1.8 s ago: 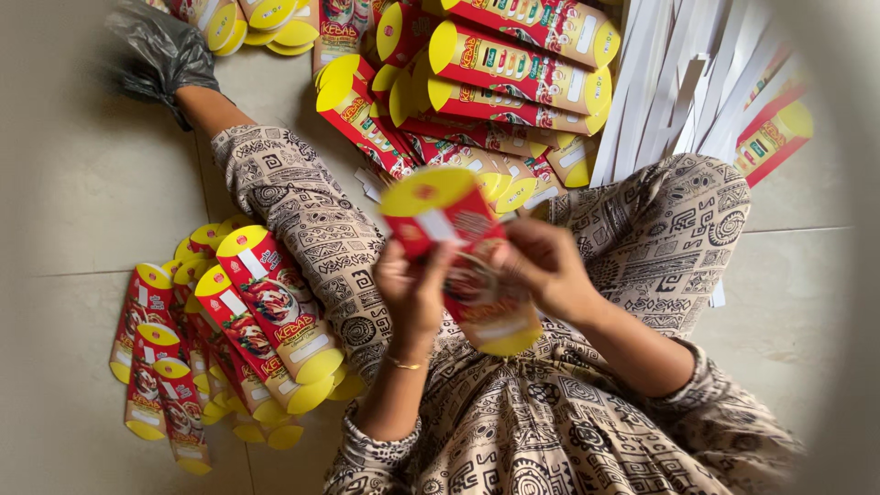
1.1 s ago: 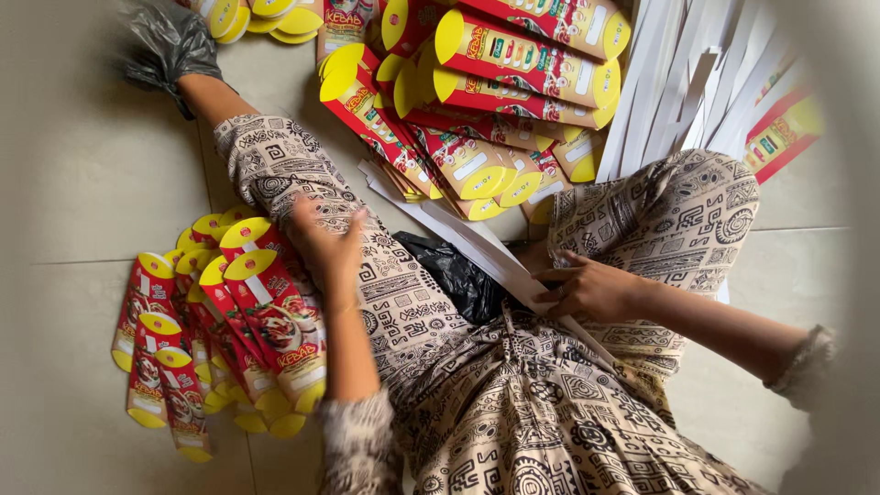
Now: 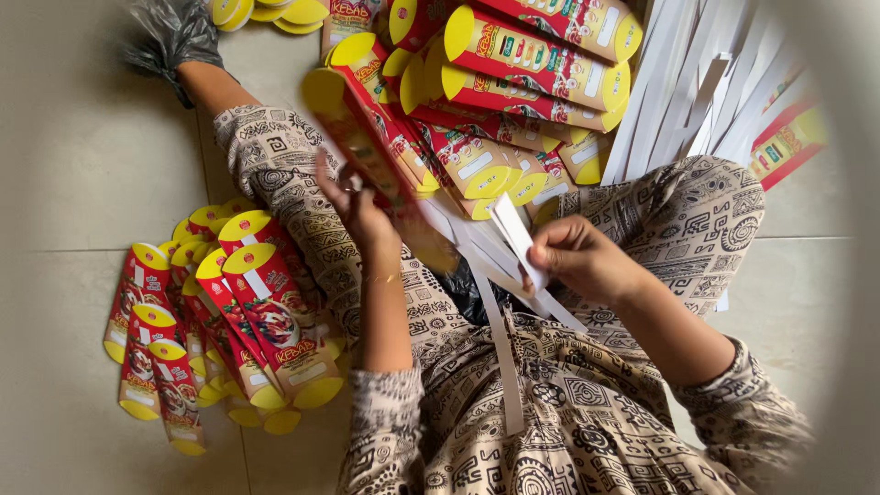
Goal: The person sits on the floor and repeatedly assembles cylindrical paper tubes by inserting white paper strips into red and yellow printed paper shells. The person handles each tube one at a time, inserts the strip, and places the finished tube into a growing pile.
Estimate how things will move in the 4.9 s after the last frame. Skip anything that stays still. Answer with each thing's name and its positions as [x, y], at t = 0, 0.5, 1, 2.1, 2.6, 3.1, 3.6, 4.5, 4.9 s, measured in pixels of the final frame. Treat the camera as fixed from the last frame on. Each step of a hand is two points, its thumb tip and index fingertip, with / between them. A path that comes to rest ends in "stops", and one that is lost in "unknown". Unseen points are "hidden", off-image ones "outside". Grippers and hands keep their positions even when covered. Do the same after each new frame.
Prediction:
red and yellow paper shell: [378, 168] [416, 200] [423, 211] [434, 212] [432, 206] [483, 213] [487, 287] [484, 263] [500, 272]
white paper strip: [517, 241] [488, 272] [536, 255] [580, 197] [480, 231] [450, 218] [506, 298] [541, 249] [494, 135]
white paper strip: hidden hidden hidden hidden [651, 107] [674, 142] stops
left hand: [355, 172]/[339, 143] [421, 223]/[426, 209] [428, 237]/[436, 223] [439, 232]/[406, 190] [435, 238]/[426, 215] [442, 262]/[453, 229] [460, 295]/[444, 209] [463, 289]/[444, 198] [459, 290]/[505, 244]
right hand: [537, 256]/[532, 269] [513, 284]/[518, 280] [550, 262]/[548, 258] [591, 224]/[595, 219] [507, 243]/[519, 244] [491, 234]/[501, 225] [507, 223]/[499, 204] [546, 262]/[574, 226] [503, 224]/[502, 181]

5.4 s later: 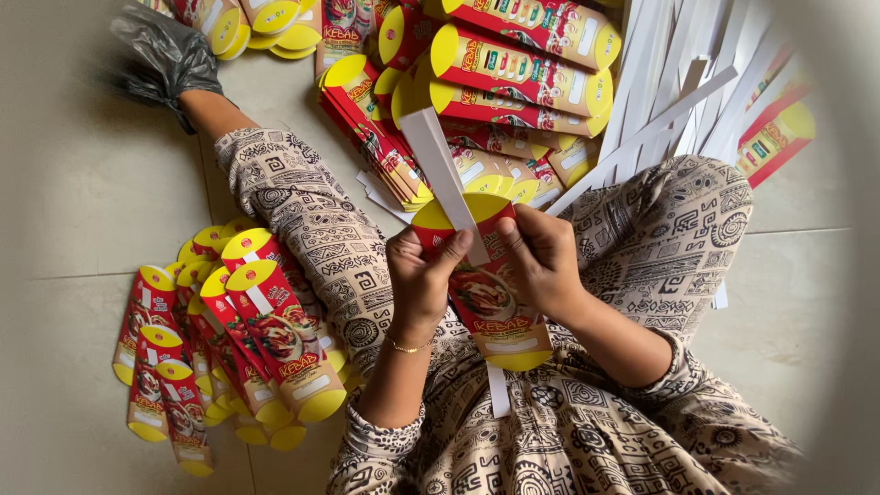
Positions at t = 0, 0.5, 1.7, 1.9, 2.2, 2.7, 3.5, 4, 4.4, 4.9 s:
red and yellow paper shell: [485, 282] [500, 295] [378, 297] [270, 338] [212, 348] stops
red and yellow paper shell: hidden hidden hidden hidden hidden [383, 138] [394, 164] [341, 181] [418, 214] [505, 283]
white paper strip: [445, 186] [473, 202] [326, 277] [228, 313] [227, 323] hidden hidden hidden hidden hidden
white paper strip: [643, 138] [643, 138] [643, 138] [643, 138] [615, 163] [475, 188] [527, 196] [569, 191] [456, 196] [487, 215]
left hand: [466, 234]/[465, 226] [483, 269]/[479, 254] [303, 273]/[287, 270] [225, 303]/[185, 305] [391, 181]/[338, 168] [389, 140]/[372, 145] [430, 166]/[363, 151] [393, 216]/[337, 185] [422, 242]/[412, 221] [481, 296]/[482, 242]
right hand: [501, 221]/[501, 233] [491, 233]/[492, 234] [453, 339]/[452, 343] [523, 247]/[518, 242] [543, 212]/[544, 212] [499, 217]/[505, 214] [523, 231]/[508, 205] [543, 194]/[509, 175] [466, 229]/[463, 240] [534, 172]/[526, 182]

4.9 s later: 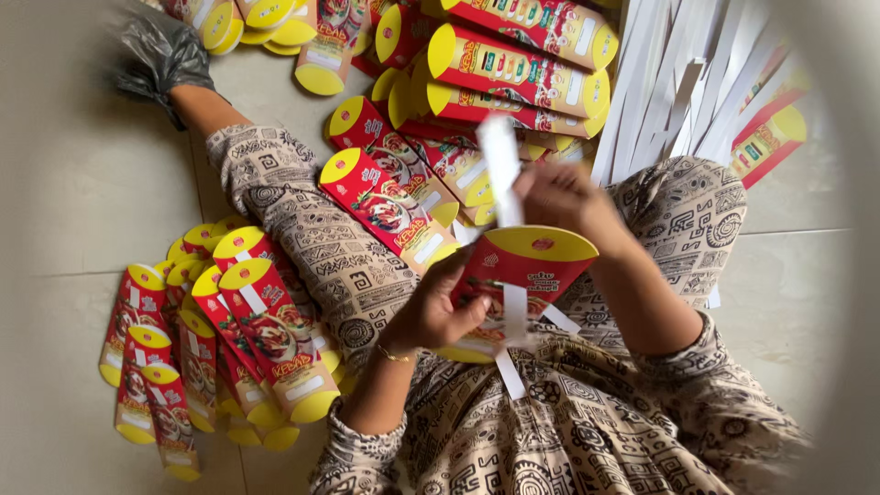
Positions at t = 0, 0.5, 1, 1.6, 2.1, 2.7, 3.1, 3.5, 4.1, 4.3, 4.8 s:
red and yellow paper shell: [506, 289] [468, 256] [492, 259] [497, 277] [497, 284] [509, 262] [371, 267] [256, 340] [270, 340] stops
red and yellow paper shell: [389, 212] [389, 212] [389, 212] [389, 212] [389, 212] [389, 212] [389, 212] [389, 212] [426, 204] [403, 180] [437, 225]
white paper strip: [509, 234] [484, 249] [525, 141] [468, 185] [458, 219] [498, 239] [325, 239] [234, 307] [238, 301] hidden hidden
white paper strip: [509, 373] [509, 373] [509, 373] [509, 373] [509, 373] [509, 373] [509, 373] [479, 304] [539, 202] [576, 188] [527, 256]
left hand: [482, 302]/[483, 247] [435, 303]/[484, 239] [458, 293]/[476, 217] [471, 221]/[478, 226] [462, 232]/[428, 184] [496, 258]/[488, 234] [337, 256]/[310, 244] [336, 268]/[243, 261] [411, 192]/[367, 180] [387, 195]/[393, 203] [445, 252]/[443, 248]
right hand: [534, 176]/[526, 186] [577, 169]/[577, 140] [520, 195]/[518, 182] [509, 210]/[519, 227] [500, 228]/[510, 244] [529, 214]/[526, 220] [439, 325]/[447, 335] [500, 345]/[473, 342] [537, 223]/[526, 234] [542, 214]/[533, 191] [502, 220]/[487, 191]

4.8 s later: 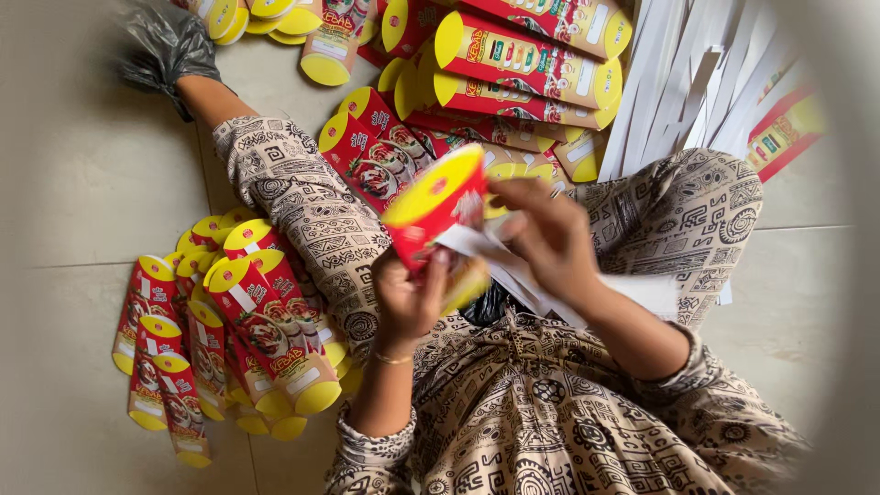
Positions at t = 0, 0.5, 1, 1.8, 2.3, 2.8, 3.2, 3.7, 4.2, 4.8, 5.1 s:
red and yellow paper shell: [440, 227] [464, 255] [474, 240] [513, 249] [619, 215] [505, 228] [533, 228] [545, 261] [524, 266] [516, 256] [372, 248]
red and yellow paper shell: hidden hidden hidden hidden [414, 229] [430, 186] stops
white paper strip: [529, 268] [469, 243] [474, 237] [540, 257] [649, 244] [506, 247] [577, 206] [548, 132] [484, 187] [480, 217] [320, 223]
left hand: [450, 250]/[448, 246] [453, 256]/[461, 242] [454, 241]/[445, 208] [478, 281]/[468, 204] [401, 213]/[442, 196] [448, 282]/[510, 242] [496, 298]/[459, 182] [489, 318]/[501, 219] [486, 222]/[485, 247] [475, 225]/[475, 223] [328, 234]/[321, 229]
right hand: [508, 219]/[493, 188] [538, 178]/[530, 149] [469, 221]/[498, 178] [520, 219]/[508, 201] [625, 178]/[618, 155] [535, 185]/[527, 162] [547, 214]/[556, 195] [530, 194]/[538, 174] [525, 197]/[542, 225] [527, 219]/[516, 226] [480, 312]/[490, 316]

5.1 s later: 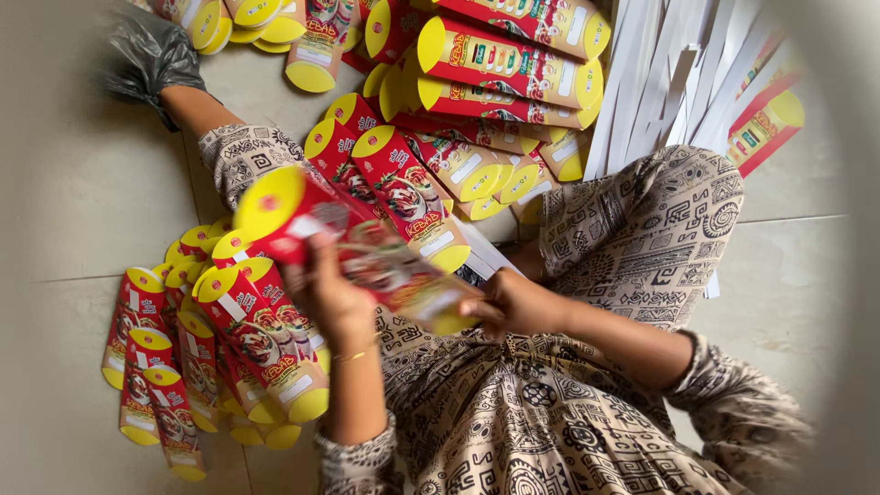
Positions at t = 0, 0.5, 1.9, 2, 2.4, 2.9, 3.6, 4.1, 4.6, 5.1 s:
red and yellow paper shell: [360, 252] [280, 319] stops
red and yellow paper shell: [410, 198] [407, 203] [432, 238] [409, 233] [423, 227] [472, 255] [464, 276] [464, 263] [485, 268] [492, 273]
white paper strip: [311, 230] [246, 282] hidden hidden hidden hidden hidden hidden hidden hidden
white paper strip: hidden [498, 267] [478, 264] [471, 257] [481, 228] [473, 272] [468, 216] [503, 207] [457, 175] [465, 178]
left hand: [318, 240]/[311, 235] [425, 208]/[350, 197] [439, 254]/[440, 245] [421, 248]/[425, 241] [415, 231]/[393, 204] [455, 268]/[462, 248] [434, 319]/[472, 238] [450, 299]/[439, 206] [464, 219]/[466, 229] [490, 236]/[486, 218]
right hand: [472, 314]/[483, 318] [534, 297]/[520, 289] [478, 265]/[478, 267] [480, 264]/[481, 265] [493, 233]/[491, 239] [499, 245]/[491, 261] [521, 201]/[511, 197] [509, 218]/[523, 212] [505, 205]/[504, 215] [516, 207]/[505, 213]

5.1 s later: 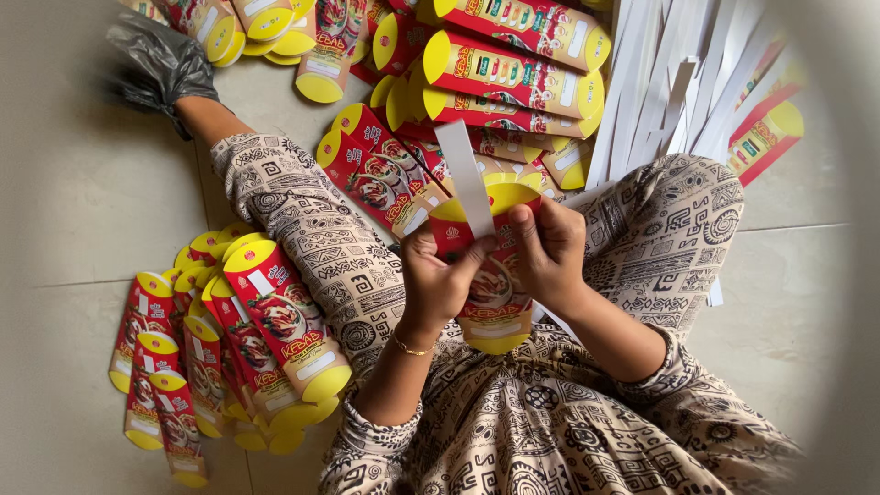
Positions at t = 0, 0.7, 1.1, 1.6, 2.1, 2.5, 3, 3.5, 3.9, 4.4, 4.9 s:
red and yellow paper shell: [491, 268] [493, 274] [374, 262] [284, 312] stops
red and yellow paper shell: [392, 170] [392, 170] [392, 170] [392, 170] [394, 168] [431, 219] [462, 250] [448, 220] [483, 235] [483, 221] [451, 221]
white paper strip: [466, 182] [478, 224] [333, 233] [257, 282] hidden hidden hidden hidden hidden hidden hidden
white paper strip: hidden hidden [530, 219] [545, 209] [453, 208] [508, 279] [485, 219] [506, 238] [474, 170] [479, 207] [438, 213]
left hand: [491, 237]/[487, 220] [485, 240]/[485, 245] [349, 245]/[342, 241] [383, 207]/[326, 201] [390, 184]/[393, 187] [460, 251]/[459, 242] [462, 280]/[465, 244] [446, 282]/[440, 202] [459, 261]/[472, 213] [490, 235]/[490, 227] [442, 232]/[441, 227]
right hand: [515, 209]/[505, 215] [514, 224]/[510, 237] [448, 318]/[454, 323] [494, 232]/[490, 228] [470, 215]/[477, 232] [495, 200]/[489, 227] [515, 205]/[507, 203] [499, 257]/[499, 240] [495, 210]/[487, 203] [522, 201]/[513, 210] [478, 252]/[473, 240]

